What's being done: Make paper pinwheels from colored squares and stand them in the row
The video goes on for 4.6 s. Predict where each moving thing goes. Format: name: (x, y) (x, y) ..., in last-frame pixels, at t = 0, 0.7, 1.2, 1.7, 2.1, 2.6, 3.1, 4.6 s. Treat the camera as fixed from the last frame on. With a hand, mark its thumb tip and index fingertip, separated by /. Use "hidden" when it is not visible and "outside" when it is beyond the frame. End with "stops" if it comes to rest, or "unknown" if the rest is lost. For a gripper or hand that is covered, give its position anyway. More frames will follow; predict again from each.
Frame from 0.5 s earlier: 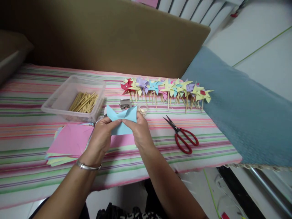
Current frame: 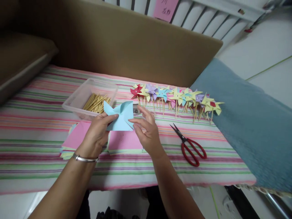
light blue paper pinwheel: (121, 116) (128, 121) (129, 122) (129, 122) (134, 129) (134, 129) (135, 122) (122, 117)
left hand: (122, 115)/(117, 116) (130, 122)/(127, 121) (132, 122)/(129, 123) (133, 124)/(130, 122) (133, 132)/(134, 132) (135, 133)/(134, 130) (135, 123)/(130, 116) (123, 118)/(119, 117)
right hand: (136, 124)/(129, 121) (130, 124)/(131, 126) (132, 123)/(132, 124) (134, 123)/(135, 125) (137, 131)/(133, 118) (139, 133)/(132, 122) (137, 123)/(137, 117) (134, 128)/(125, 125)

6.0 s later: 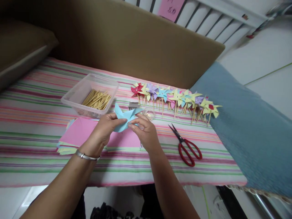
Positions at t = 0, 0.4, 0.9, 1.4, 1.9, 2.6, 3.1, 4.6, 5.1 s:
light blue paper pinwheel: (126, 119) (127, 119) (127, 121) (128, 121) (128, 119) (128, 120) (130, 119) (81, 95) (78, 96)
left hand: (129, 119)/(127, 118) (130, 121)/(128, 120) (131, 122)/(129, 121) (133, 123)/(130, 121) (128, 120)/(127, 118) (131, 121)/(129, 120) (129, 121)/(130, 122) (85, 97)/(75, 107) (82, 96)/(76, 104)
right hand: (129, 125)/(128, 124) (131, 123)/(131, 125) (132, 123)/(132, 126) (132, 123)/(133, 125) (133, 119)/(139, 113) (131, 122)/(131, 122) (134, 119)/(134, 119) (132, 110)/(131, 110) unknown

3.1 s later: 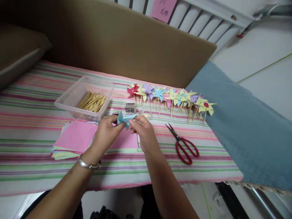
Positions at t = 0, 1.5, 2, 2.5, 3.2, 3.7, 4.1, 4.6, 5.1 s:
light blue paper pinwheel: (126, 120) (74, 98) (71, 99) (76, 101) (79, 100) (86, 103) (88, 104) (90, 104) (91, 104)
left hand: (125, 122)/(126, 123) (78, 100)/(68, 111) (75, 99)/(69, 107) (81, 100)/(76, 104) (83, 100)/(81, 103) (91, 103)/(84, 109) (93, 104)/(87, 107) (94, 104)/(91, 106) (95, 105)/(93, 104)
right hand: (130, 120)/(130, 120) (129, 111)/(128, 112) unknown

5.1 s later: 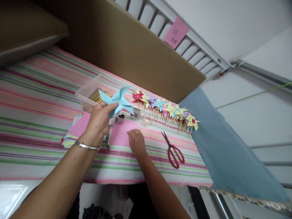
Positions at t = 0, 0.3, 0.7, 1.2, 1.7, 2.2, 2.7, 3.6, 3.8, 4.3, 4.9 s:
light blue paper pinwheel: (118, 102) (118, 102) (118, 103) (118, 102) (119, 104) (119, 104) (121, 104) (136, 122) (138, 124) stops
small metal thumbtack: (127, 133) (128, 132) (128, 132) (131, 131) (134, 130) (133, 131) (136, 130) (145, 127) (141, 130) hidden hidden
left hand: (122, 103)/(118, 103) (122, 104)/(118, 104) (122, 104)/(118, 103) (123, 103)/(119, 103) (123, 104)/(120, 103) (123, 104)/(120, 104) (125, 105)/(123, 106) (138, 123)/(136, 122) (141, 126)/(139, 124) (142, 127)/(140, 124) (141, 128)/(140, 126)
right hand: (129, 133)/(126, 133) (130, 132)/(126, 132) (131, 132)/(127, 132) (133, 131)/(130, 131) (135, 129)/(133, 130) (136, 133)/(133, 130) (134, 132)/(131, 132) (147, 128)/(146, 128) (144, 130)/(143, 131) (140, 129)/(139, 129) (140, 130)/(139, 130)

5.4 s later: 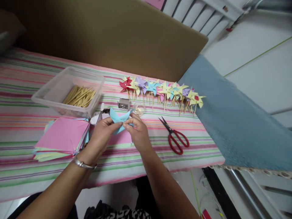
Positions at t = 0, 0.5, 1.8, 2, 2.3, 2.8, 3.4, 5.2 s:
right hand: (124, 124)/(124, 125) (125, 124)/(125, 125) (126, 125)/(127, 125) (126, 124)/(126, 125) (125, 124)/(126, 124) (125, 123)/(126, 123) (125, 125)/(125, 123) (132, 121)/(131, 122)

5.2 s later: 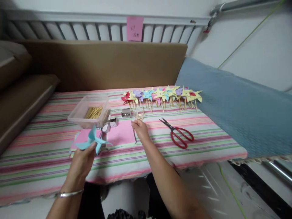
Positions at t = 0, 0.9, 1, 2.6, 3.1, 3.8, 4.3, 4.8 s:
light blue paper pinwheel: hidden (97, 172) (98, 169) (108, 176) (110, 168) (112, 156) (120, 128) (115, 126)
right hand: (132, 123)/(132, 124) (139, 154)/(140, 153) (136, 159)/(137, 156) unknown

